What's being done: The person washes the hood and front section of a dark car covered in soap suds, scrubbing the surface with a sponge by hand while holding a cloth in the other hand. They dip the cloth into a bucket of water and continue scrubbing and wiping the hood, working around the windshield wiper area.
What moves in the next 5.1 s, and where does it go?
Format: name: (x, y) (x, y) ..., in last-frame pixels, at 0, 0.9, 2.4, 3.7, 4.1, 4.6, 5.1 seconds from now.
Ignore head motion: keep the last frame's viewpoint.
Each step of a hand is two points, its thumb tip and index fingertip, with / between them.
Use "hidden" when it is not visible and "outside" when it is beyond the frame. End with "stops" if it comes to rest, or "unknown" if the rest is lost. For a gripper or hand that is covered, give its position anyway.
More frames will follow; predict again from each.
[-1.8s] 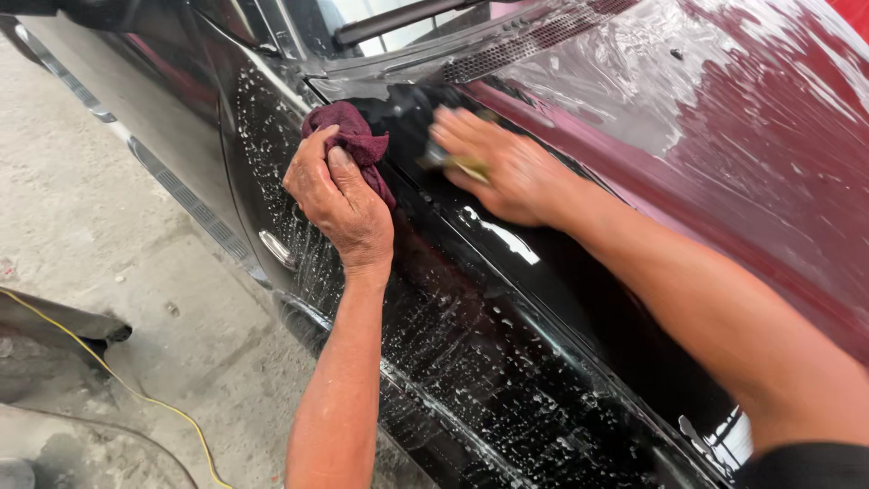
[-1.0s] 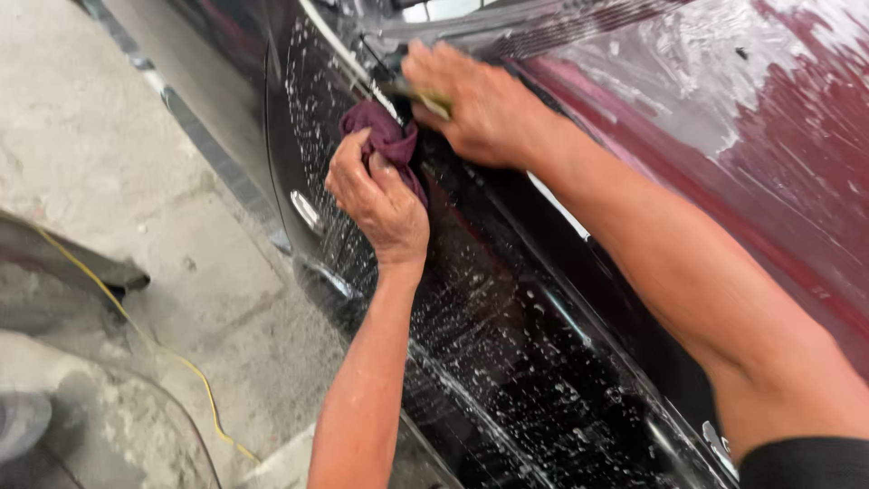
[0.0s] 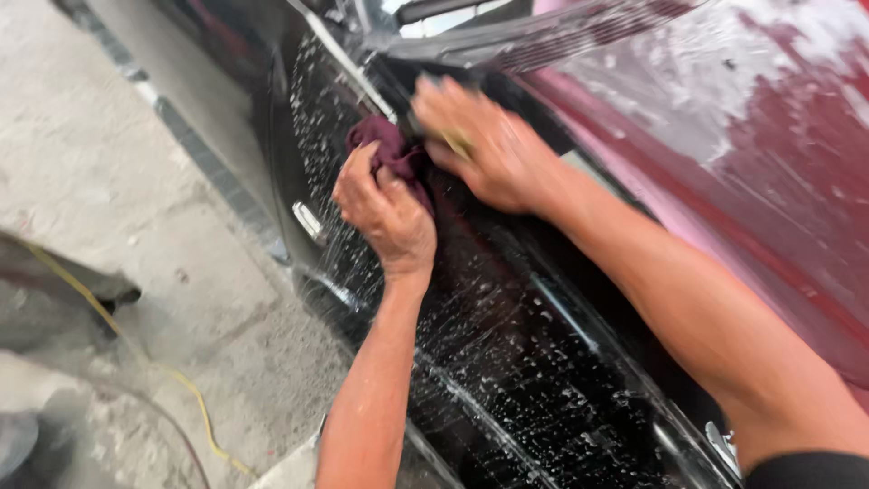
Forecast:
purple cloth: (386, 149) (388, 152) (388, 151) (383, 148) (385, 148) (388, 134) (395, 58)
gray and yellow sanding sponge: (441, 130) (483, 105) (485, 113) (482, 136) (732, 425) (535, 174) (812, 448)
left hand: (389, 163)/(375, 143) (384, 164)/(369, 144) (386, 164)/(371, 140) (383, 163)/(365, 143) (388, 160)/(370, 140) (393, 154)/(371, 129) (418, 69)/(403, 29)
right hand: (439, 158)/(422, 108) (479, 129)/(472, 91) (487, 141)/(476, 106) (486, 164)/(482, 119) (703, 440)/(701, 377) (526, 199)/(513, 153) (794, 461)/(812, 419)

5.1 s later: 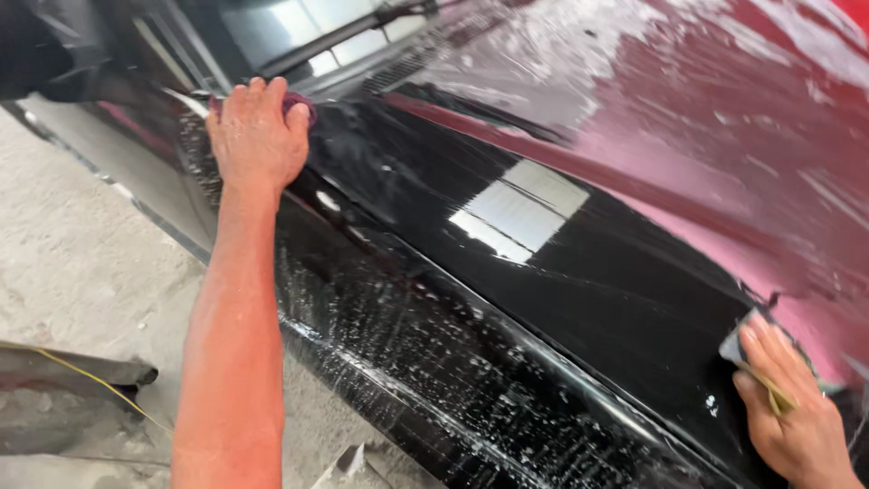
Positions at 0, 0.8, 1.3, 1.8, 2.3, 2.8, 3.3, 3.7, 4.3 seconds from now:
purple cloth: (278, 109) (713, 379) (391, 190) (379, 165) (377, 167) (378, 164) (377, 163) stops
gray and yellow sanding sponge: (754, 359) (818, 400) (613, 260) (698, 226) (484, 125) (602, 172) (628, 193) (412, 99) (424, 83)
left hand: (301, 112)/(278, 82) (750, 432)/(742, 402) (411, 192)/(399, 173) (393, 170)/(385, 153) (382, 180)/(375, 164) (398, 169)/(383, 153) (398, 167)/(382, 145) stops
right hand: (742, 376)/(746, 332) (807, 424)/(821, 384) (599, 293)/(607, 242) (688, 235)/(693, 207) (474, 139)/(475, 117) (594, 182)/(585, 156) (616, 207)/(602, 174) (406, 116)/(396, 90) (418, 101)/(416, 74)

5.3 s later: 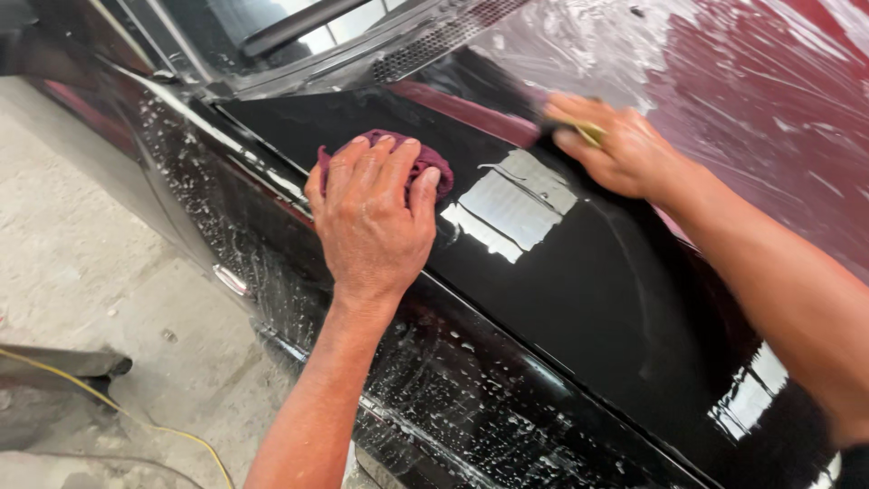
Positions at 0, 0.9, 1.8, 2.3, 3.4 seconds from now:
purple cloth: (399, 166) (401, 165) (395, 174) (369, 180) (400, 164)
gray and yellow sanding sponge: (570, 125) (483, 100) (752, 243) (602, 212) outside
left hand: (431, 176)/(410, 147) (431, 172)/(412, 143) (415, 182)/(403, 161) (377, 187)/(378, 188) (403, 196)/(407, 184)
right hand: (560, 137)/(550, 110) (486, 126)/(471, 89) (731, 251)/(733, 207) (591, 239)/(585, 207) outside/(818, 451)

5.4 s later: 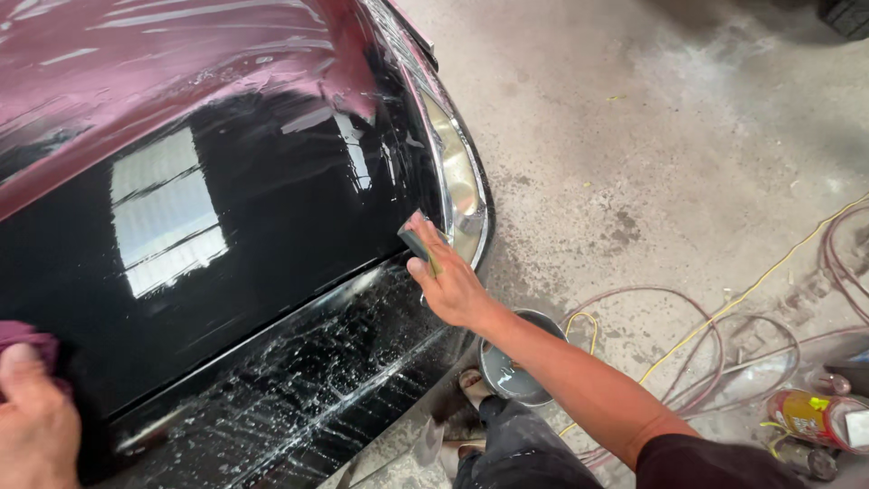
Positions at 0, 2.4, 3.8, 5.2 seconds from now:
purple cloth: (22, 348) (28, 379) (30, 369) hidden
gray and yellow sanding sponge: (418, 239) (396, 141) (389, 162) (377, 35)
left hand: (45, 360)/(26, 350) (31, 396)/(12, 385) (85, 369)/(26, 368) unknown
right hand: (411, 251)/(415, 210) (395, 154)/(399, 126) (382, 173)/(378, 138) (370, 32)/(383, 62)

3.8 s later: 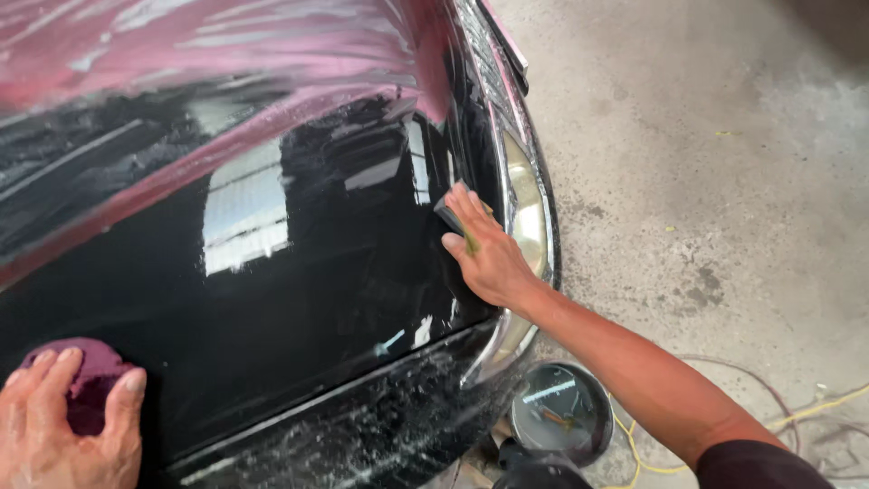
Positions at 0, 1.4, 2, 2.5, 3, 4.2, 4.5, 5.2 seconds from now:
purple cloth: (82, 380) hidden (394, 174) (484, 243) (549, 418) (554, 407) stops
gray and yellow sanding sponge: (458, 215) (471, 61) (573, 209) (692, 413) (616, 460) (561, 424) (559, 423) (554, 422)
right hand: (448, 228)/(451, 186) (465, 60)/(472, 90) (627, 197)/(567, 191) (705, 408)/(685, 391) (610, 450)/(610, 465) (556, 420)/(553, 412) (548, 415)/(551, 417) (549, 417)/(548, 414)

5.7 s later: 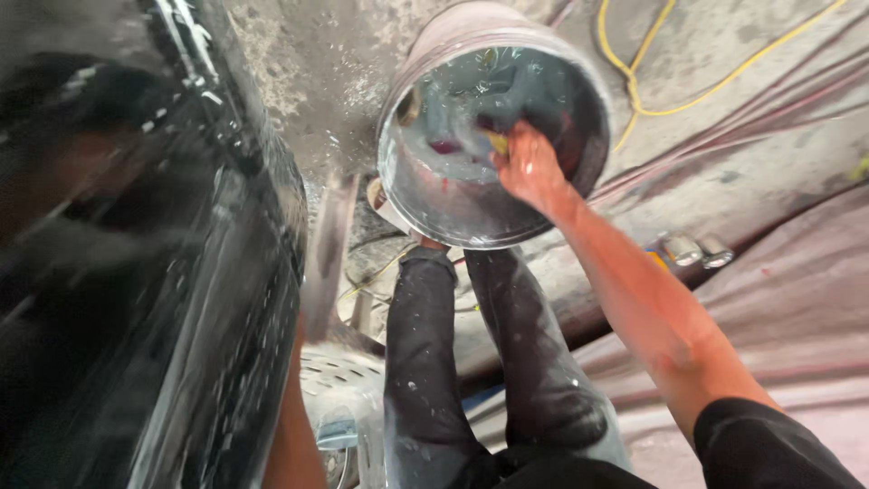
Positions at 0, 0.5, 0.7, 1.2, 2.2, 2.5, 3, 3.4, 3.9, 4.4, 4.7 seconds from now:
purple cloth: (462, 139) (519, 204) (545, 227) (599, 259) hidden hidden hidden hidden hidden hidden hidden
gray and yellow sanding sponge: (497, 139) (545, 258) (577, 263) (719, 204) hidden hidden hidden hidden hidden hidden hidden
left hand: (308, 265)/(288, 261) (430, 403)/(426, 387) (456, 467)/(456, 449) (421, 452)/(401, 413) unknown
right hand: (470, 137)/(488, 124) (536, 262)/(534, 243) (569, 271)/(570, 246) (691, 169)/(709, 96) unknown

